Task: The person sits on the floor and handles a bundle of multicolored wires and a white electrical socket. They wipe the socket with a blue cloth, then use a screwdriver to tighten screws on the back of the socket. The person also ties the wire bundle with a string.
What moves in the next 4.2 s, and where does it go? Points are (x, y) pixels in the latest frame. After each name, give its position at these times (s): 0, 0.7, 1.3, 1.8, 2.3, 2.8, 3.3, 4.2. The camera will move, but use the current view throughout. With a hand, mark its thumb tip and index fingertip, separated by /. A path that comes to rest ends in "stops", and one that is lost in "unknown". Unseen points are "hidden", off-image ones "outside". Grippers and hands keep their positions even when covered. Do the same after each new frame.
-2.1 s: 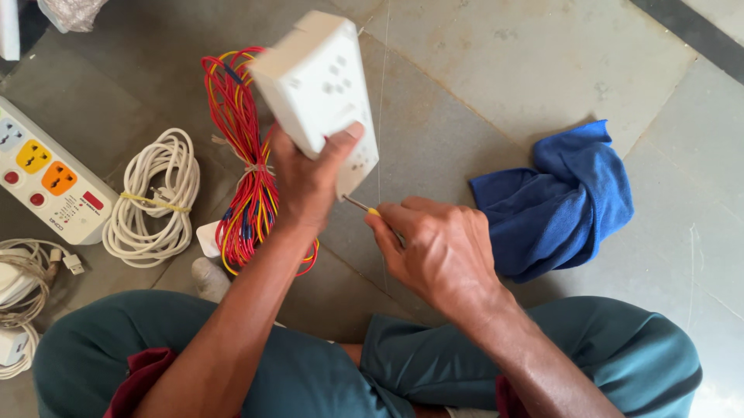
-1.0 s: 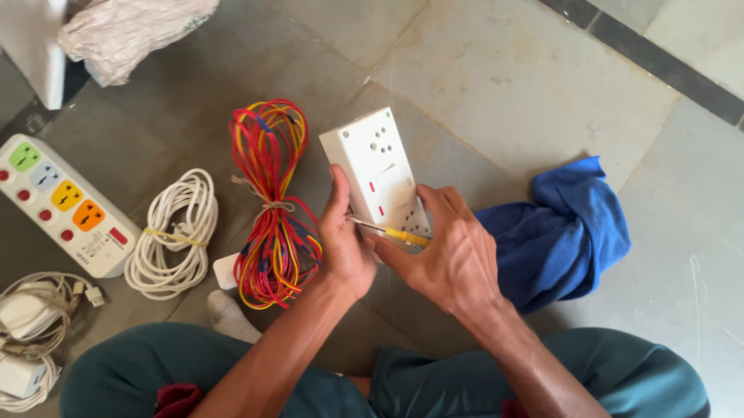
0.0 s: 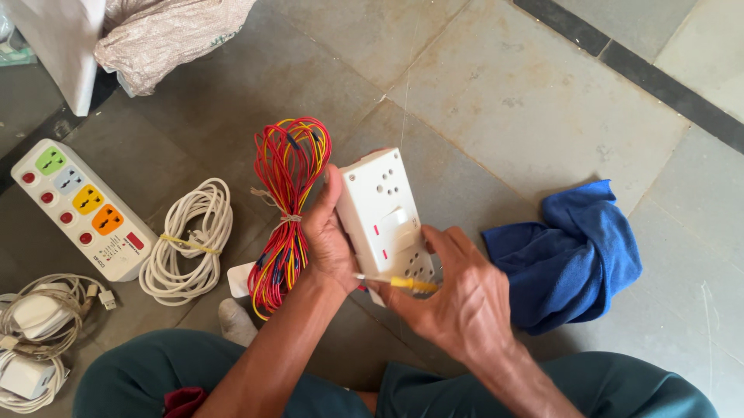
white electrical socket box: (385, 223) (392, 244) (391, 245) (400, 257) (397, 256) (396, 257) (395, 261) (399, 264)
yellow and red tester screwdriver: (409, 283) (469, 211) (485, 194) (523, 194) (517, 193) (504, 191) (497, 199) (508, 202)
left hand: (319, 166)/(379, 155) (346, 166)/(407, 169) (364, 181)/(408, 174) (372, 190)/(418, 185) (357, 179)/(415, 185) (353, 177)/(413, 188) (358, 182)/(416, 190) (363, 186)/(422, 196)
right hand: (382, 286)/(424, 230) (466, 221)/(474, 181) (507, 208)/(505, 187) (540, 199)/(586, 163) (548, 197)/(563, 156) (540, 198)/(561, 184) (531, 198)/(546, 193) (538, 201)/(544, 193)

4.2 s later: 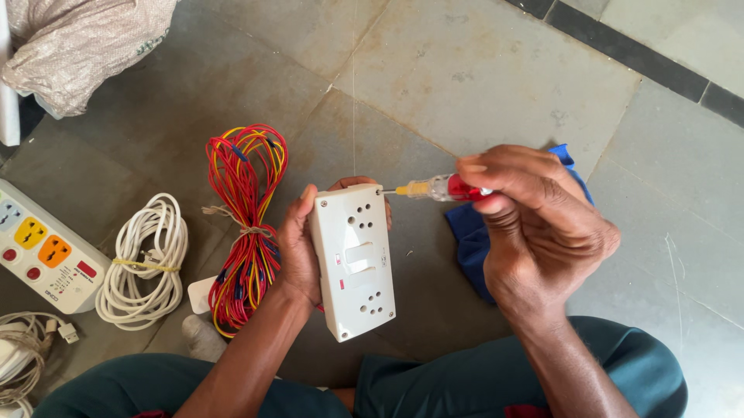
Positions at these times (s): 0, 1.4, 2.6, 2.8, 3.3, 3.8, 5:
yellow and red tester screwdriver: (437, 188) (437, 179) (436, 177) (445, 183) (440, 183) (436, 179) (451, 171)
right hand: (467, 184)/(472, 175) (481, 175)/(485, 169) (471, 193)/(484, 168) (475, 188)/(505, 161) (478, 187)/(486, 169) (475, 193)/(483, 166) (495, 173)/(502, 149)

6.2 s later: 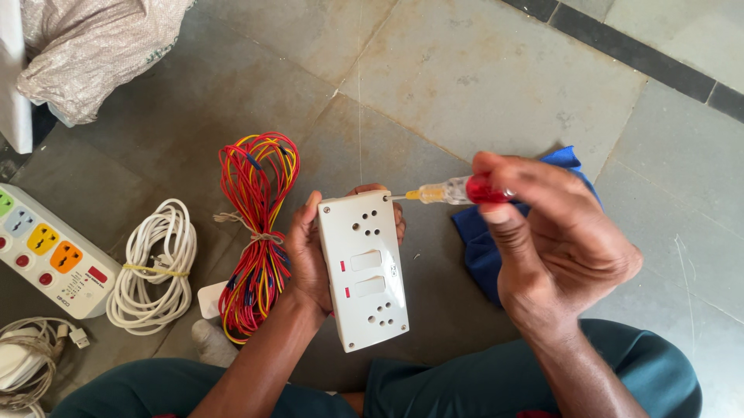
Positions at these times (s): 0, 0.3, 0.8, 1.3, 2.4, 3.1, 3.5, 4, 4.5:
white electrical socket box: (364, 271) (364, 271) (368, 270) (374, 272) (375, 273) (375, 272) (375, 272) (379, 273) (373, 269)
yellow and red tester screwdriver: (449, 192) (450, 197) (457, 196) (417, 217) (408, 236) (415, 221) (417, 216) (437, 215) (422, 205)
left hand: (310, 193)/(380, 192) (310, 194)/(382, 193) (317, 193)/(385, 193) (330, 196)/(394, 195) (330, 196)/(390, 194) (330, 196)/(391, 195) (335, 199)/(391, 197) (344, 206)/(395, 200) (331, 202)/(388, 197)
right hand: (482, 202)/(505, 170) (480, 206)/(505, 169) (499, 197)/(518, 179) (464, 225)/(484, 209) (438, 254)/(477, 221) (446, 231)/(476, 210) (457, 220)/(468, 211) (461, 216)/(481, 190) (459, 222)/(469, 191)

